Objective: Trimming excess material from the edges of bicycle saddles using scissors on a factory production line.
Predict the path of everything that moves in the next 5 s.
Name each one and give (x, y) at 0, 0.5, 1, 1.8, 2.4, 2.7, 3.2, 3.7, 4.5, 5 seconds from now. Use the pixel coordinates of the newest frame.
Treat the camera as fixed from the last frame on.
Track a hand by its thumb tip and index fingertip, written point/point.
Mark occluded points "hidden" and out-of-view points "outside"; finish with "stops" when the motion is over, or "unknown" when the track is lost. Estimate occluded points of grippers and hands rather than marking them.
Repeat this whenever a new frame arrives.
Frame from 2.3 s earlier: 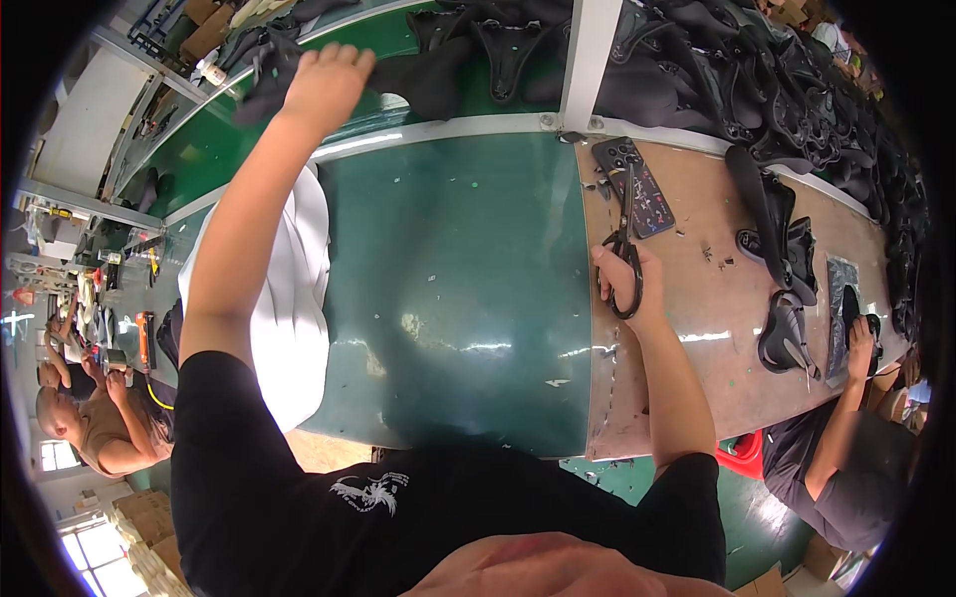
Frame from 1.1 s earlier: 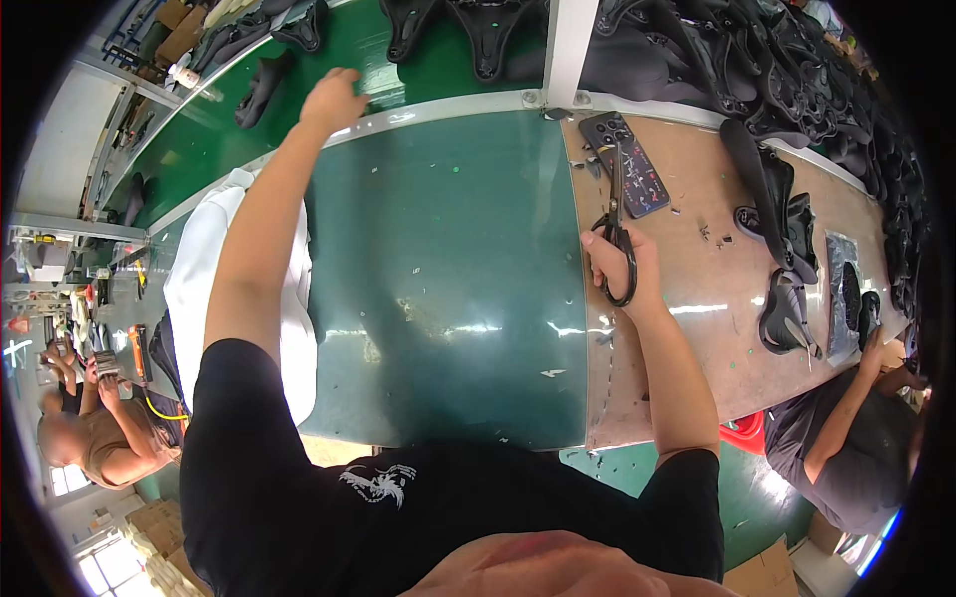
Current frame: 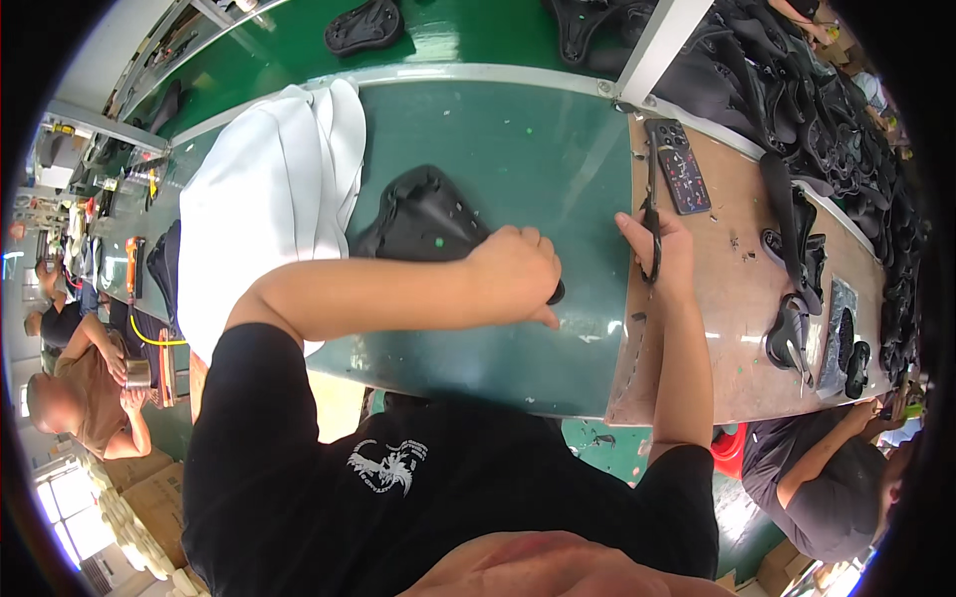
black-handled scissors: (651, 213) (620, 231) (571, 243) (578, 224) (580, 220) (585, 224) (611, 230) (583, 243) (542, 226) (585, 235)
black saddle with green dot sticker: (441, 231) (425, 308) (435, 315) (436, 317) (450, 325) (454, 324) (441, 323) (443, 326) (451, 329) (450, 331)
left hand: (537, 324)/(520, 276) (516, 232)/(472, 216) (486, 217)/(493, 196) (507, 261)/(478, 224) (512, 263)/(484, 225) (514, 262)/(485, 225) (500, 229)/(490, 201) (486, 218)/(482, 213) (475, 209)/(468, 205) (441, 252)/(438, 255)
right hand: (619, 216)/(629, 227) (591, 250)/(615, 239) (587, 266)/(605, 244) (603, 240)/(610, 214) (602, 234)/(611, 209) (611, 238)/(619, 217) (624, 252)/(642, 234) (605, 260)/(623, 241) (586, 244)/(599, 233) (611, 257)/(626, 240)

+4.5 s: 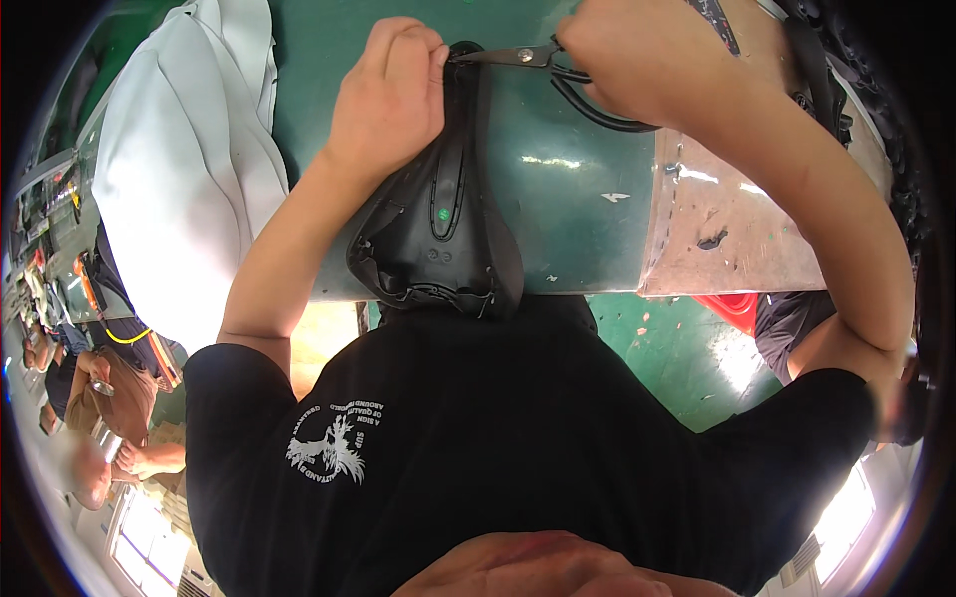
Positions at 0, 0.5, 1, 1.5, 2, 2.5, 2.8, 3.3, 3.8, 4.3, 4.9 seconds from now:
black-handled scissors: (541, 60) (607, 69) (667, 37) (671, 46) (664, 46) (600, 51) (643, 44) (822, 235) (841, 313) (835, 352) (826, 367)
black saddle with green dot sticker: (442, 213) (443, 221) (448, 203) outside hidden hidden hidden hidden hidden hidden hidden
left hand: (441, 48)/(431, 45) (406, 113)/(401, 118) (445, 96)/(497, 64) outside outside (530, 31)/(538, 0) (558, 29)/outside (684, 31)/outside (687, 316)/(727, 293) (736, 293)/(759, 260) (753, 228)/(773, 189)
right hand: (607, 81)/(622, 68) (644, 98)/(666, 80) (631, 51)/(655, 80) (636, 33)/(625, 53) (623, 35)/(617, 51) (563, 57)/(574, 64) (602, 39)/(607, 52) (809, 219)/(784, 216) (840, 292)/(819, 274) (837, 333)/(808, 324) (815, 339)/(790, 335)

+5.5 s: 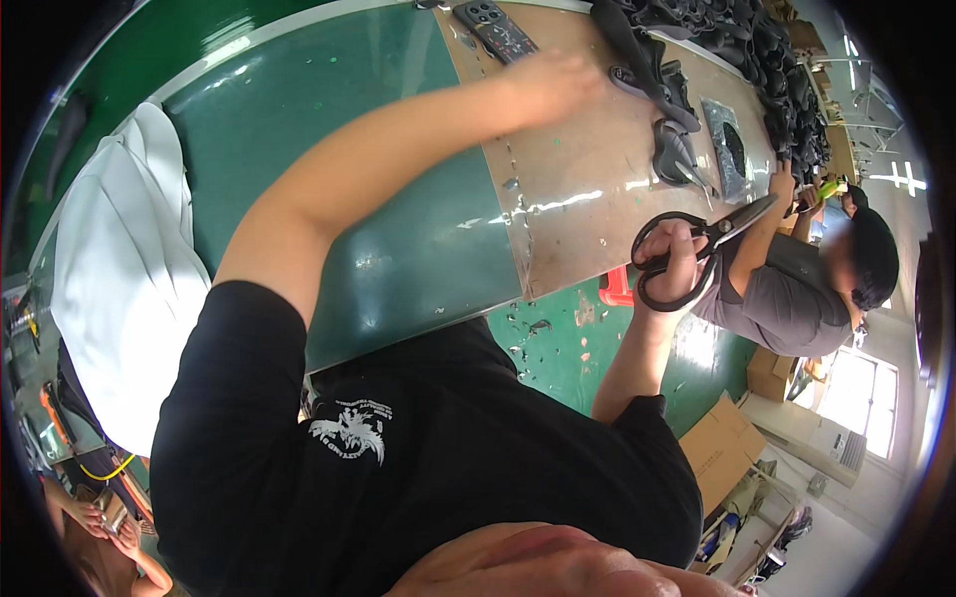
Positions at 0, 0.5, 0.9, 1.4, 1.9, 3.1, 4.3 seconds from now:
black-handled scissors: (702, 243) (668, 228) (585, 141) (481, 49) (487, 57) (686, 94) (410, 57)
phone in patterned dark case: (496, 31) (505, 29) (374, 16) (371, 24) (386, 18) (358, 28) (358, 28)
left hand: (572, 103)/(587, 93) (496, 54)/(525, 31) (354, 36)/(356, 10) (343, 54)/(343, 14) (392, 10)/(386, 2) (557, 203)/(556, 173) (180, 63)/(184, 54)
right hand: (680, 224)/(656, 240) (638, 213)/(629, 230) (548, 138)/(543, 150) (445, 52)/(441, 71) (464, 53)/(447, 70) (681, 72)/(656, 66) (378, 70)/(387, 90)

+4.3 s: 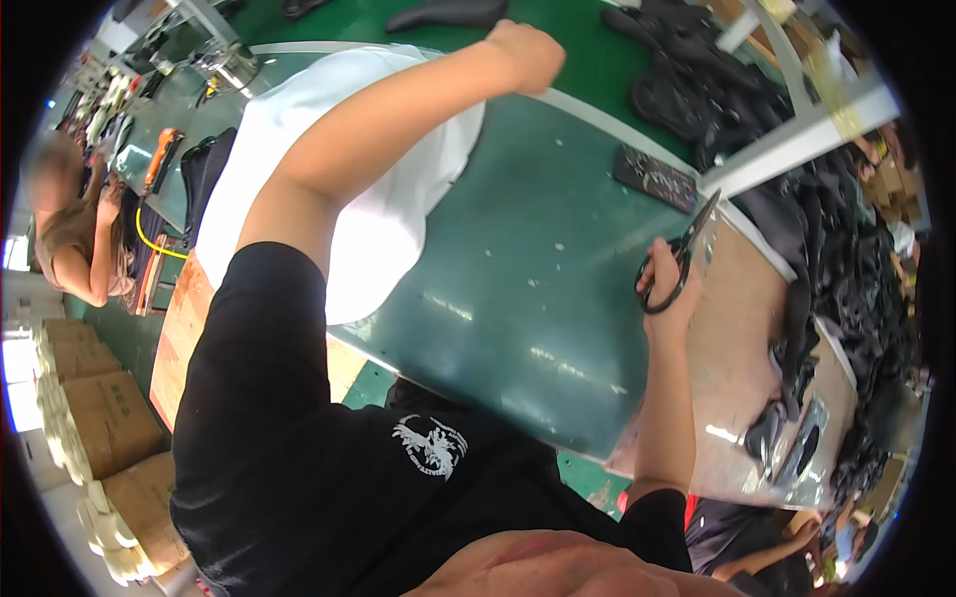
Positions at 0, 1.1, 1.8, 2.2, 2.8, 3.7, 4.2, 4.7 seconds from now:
black-handled scissors: (681, 249) (651, 250) (651, 258) (650, 254) (612, 313) (633, 306) (618, 337) (619, 313)
black saddle with long center groove: (451, 13) (481, 11) (597, 59) (570, 186) (555, 222) (545, 214) (458, 177) (453, 240)
left hand: (532, 76)/(536, 70) (437, 29)/(427, 14) (561, 35)/(594, 70) (525, 151)/(581, 189) (536, 169)/(573, 208) (526, 154)/(568, 172) (561, 226)/(556, 191) (572, 285)/(585, 230)
right hand: (658, 240)/(649, 256) (623, 241)/(624, 251) (626, 246)/(623, 261) (620, 257)/(625, 267) (624, 325)/(638, 313) (629, 318)/(648, 311) (591, 356)/(624, 368) (601, 337)/(629, 348)

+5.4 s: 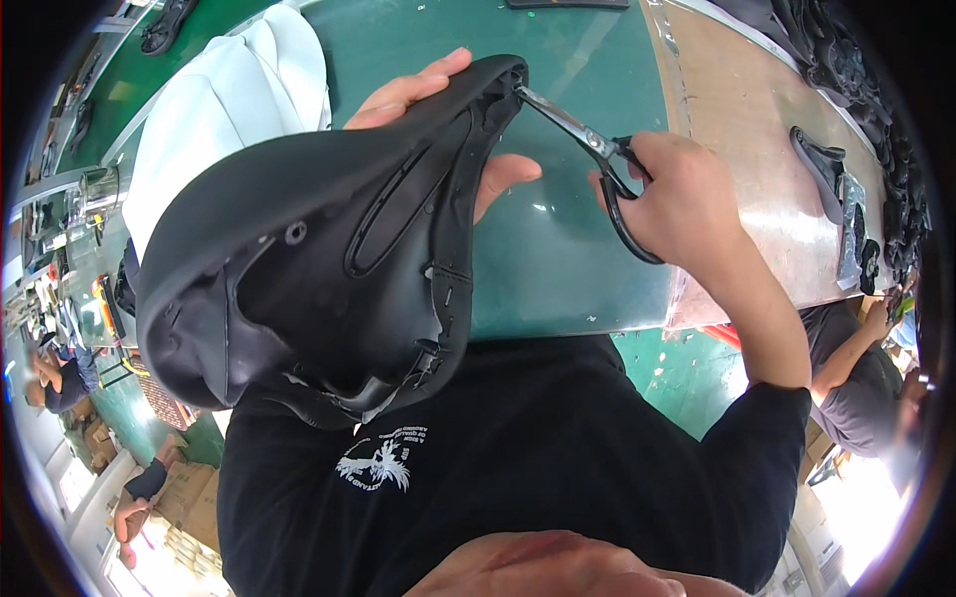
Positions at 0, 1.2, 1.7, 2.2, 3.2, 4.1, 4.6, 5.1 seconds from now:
black-handled scissors: (605, 151) (603, 134) (651, 139) (631, 176) (610, 169) (625, 166) (591, 173) (573, 179)
black saddle with long center groove: (341, 243) (308, 223) (328, 106) (465, 112) (442, 119) (437, 109) (267, 158) (279, 115)
left hand: (524, 193)/(518, 122) (545, 164)/(499, 72) (470, 99)/(455, 60) (458, 85)/(477, 57) (389, 67)/(412, 39) (370, 79)/(378, 50) (418, 111)/(405, 85) (389, 100)/(391, 68)
right hand: (602, 181)/(647, 175) (607, 162)/(644, 157) (667, 150)/(696, 144) (654, 178)/(680, 170) (627, 182)/(649, 175) (593, 202)/(643, 201) (590, 202)/(626, 191) (593, 193)/(620, 187)

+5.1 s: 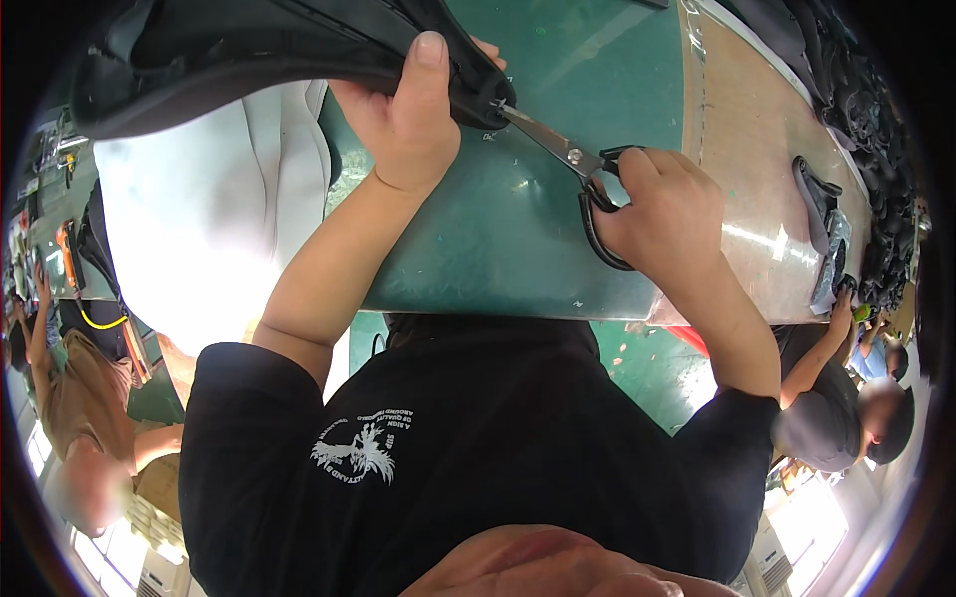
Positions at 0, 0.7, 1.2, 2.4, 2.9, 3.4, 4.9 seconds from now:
black-handled scissors: (583, 163) (589, 157) (610, 161) (617, 167) (588, 161) (610, 150) (680, 133)
black saddle with long center groove: (284, 42) (288, 47) (290, 49) (310, 42) (295, 49) (306, 47) outside
left hand: (417, 43)/(421, 12) (311, 61)/outside (388, 21)/(427, 9) (302, 24)/(432, 14) (271, 105)/(412, 36) (277, 66)/(395, 27) (350, 9)/(433, 11)
right hand: (601, 181)/(630, 180) (607, 176)/(633, 171) (622, 179)/(652, 179) (603, 186)/(650, 195) (608, 175)/(636, 176) (606, 173)/(643, 174) (636, 142)/(666, 162)

